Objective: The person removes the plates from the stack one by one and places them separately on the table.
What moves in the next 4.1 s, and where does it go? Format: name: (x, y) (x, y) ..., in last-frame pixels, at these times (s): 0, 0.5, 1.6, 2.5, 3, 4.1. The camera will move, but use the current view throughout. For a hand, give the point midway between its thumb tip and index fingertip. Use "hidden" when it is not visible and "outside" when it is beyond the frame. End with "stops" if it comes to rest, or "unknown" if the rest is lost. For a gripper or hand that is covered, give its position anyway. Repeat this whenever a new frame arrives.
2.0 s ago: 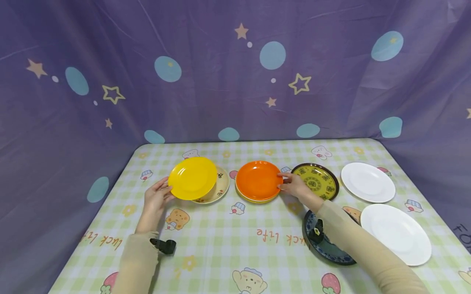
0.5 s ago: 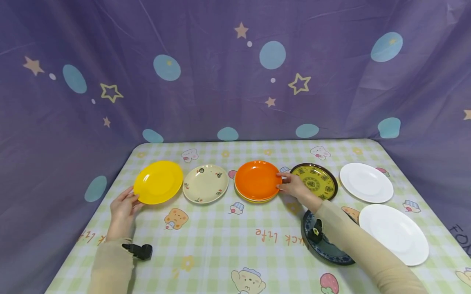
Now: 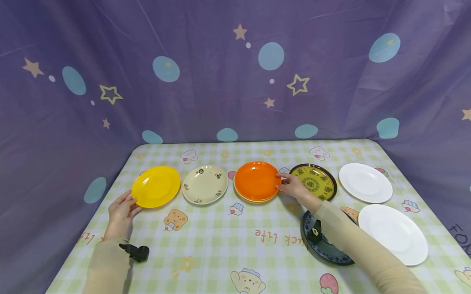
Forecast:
left hand: (128, 195) (131, 196) (130, 199) (153, 183) (185, 179) (225, 177)

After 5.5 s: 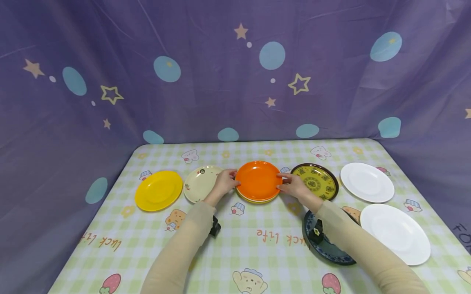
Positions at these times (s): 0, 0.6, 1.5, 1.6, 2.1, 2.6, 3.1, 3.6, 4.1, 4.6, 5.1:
orange plate: (259, 180) (258, 181) (257, 181) (257, 181) (254, 182) (249, 182) (242, 184) (228, 192) (217, 197) (208, 204) (195, 214)
left hand: (234, 177) (233, 178) (230, 178) (230, 177) (227, 176) (223, 176) (215, 178) (201, 183) (190, 187) (182, 194) (171, 201)

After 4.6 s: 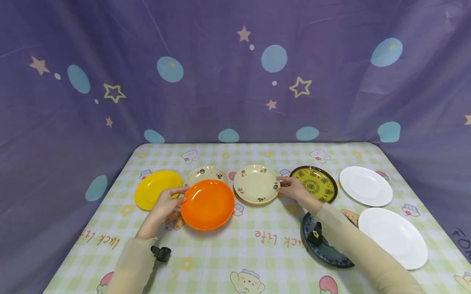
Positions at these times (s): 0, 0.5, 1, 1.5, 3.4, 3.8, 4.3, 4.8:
orange plate: (208, 204) (195, 214) (182, 222) (167, 231) (140, 240) stops
left hand: (182, 193) (171, 200) (159, 207) (145, 214) (118, 228) (118, 228) (119, 214) (143, 201)

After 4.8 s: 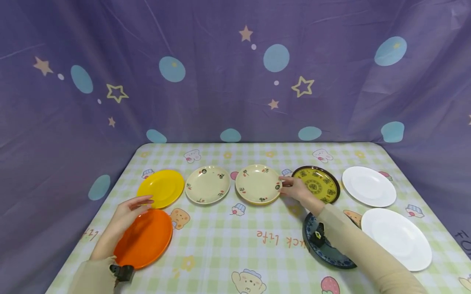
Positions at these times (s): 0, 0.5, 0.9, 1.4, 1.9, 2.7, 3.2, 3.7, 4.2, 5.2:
left hand: (145, 201) (168, 196) (194, 188) (216, 182) (226, 178) (234, 177) (233, 179) (234, 179) (234, 179) (227, 180)

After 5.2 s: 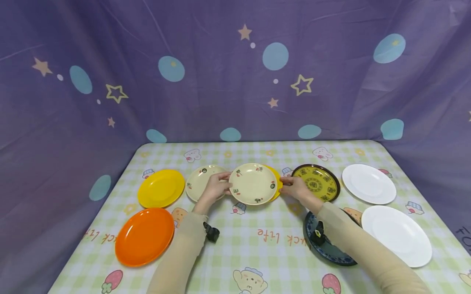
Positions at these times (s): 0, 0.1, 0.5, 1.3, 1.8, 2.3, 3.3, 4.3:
cream floral plate: (253, 184) (252, 184) (250, 187) (245, 202) (235, 211) (223, 220) (209, 232) hidden
left hand: (227, 179) (226, 180) (224, 182) (219, 190) (211, 195) (201, 200) (190, 211) unknown

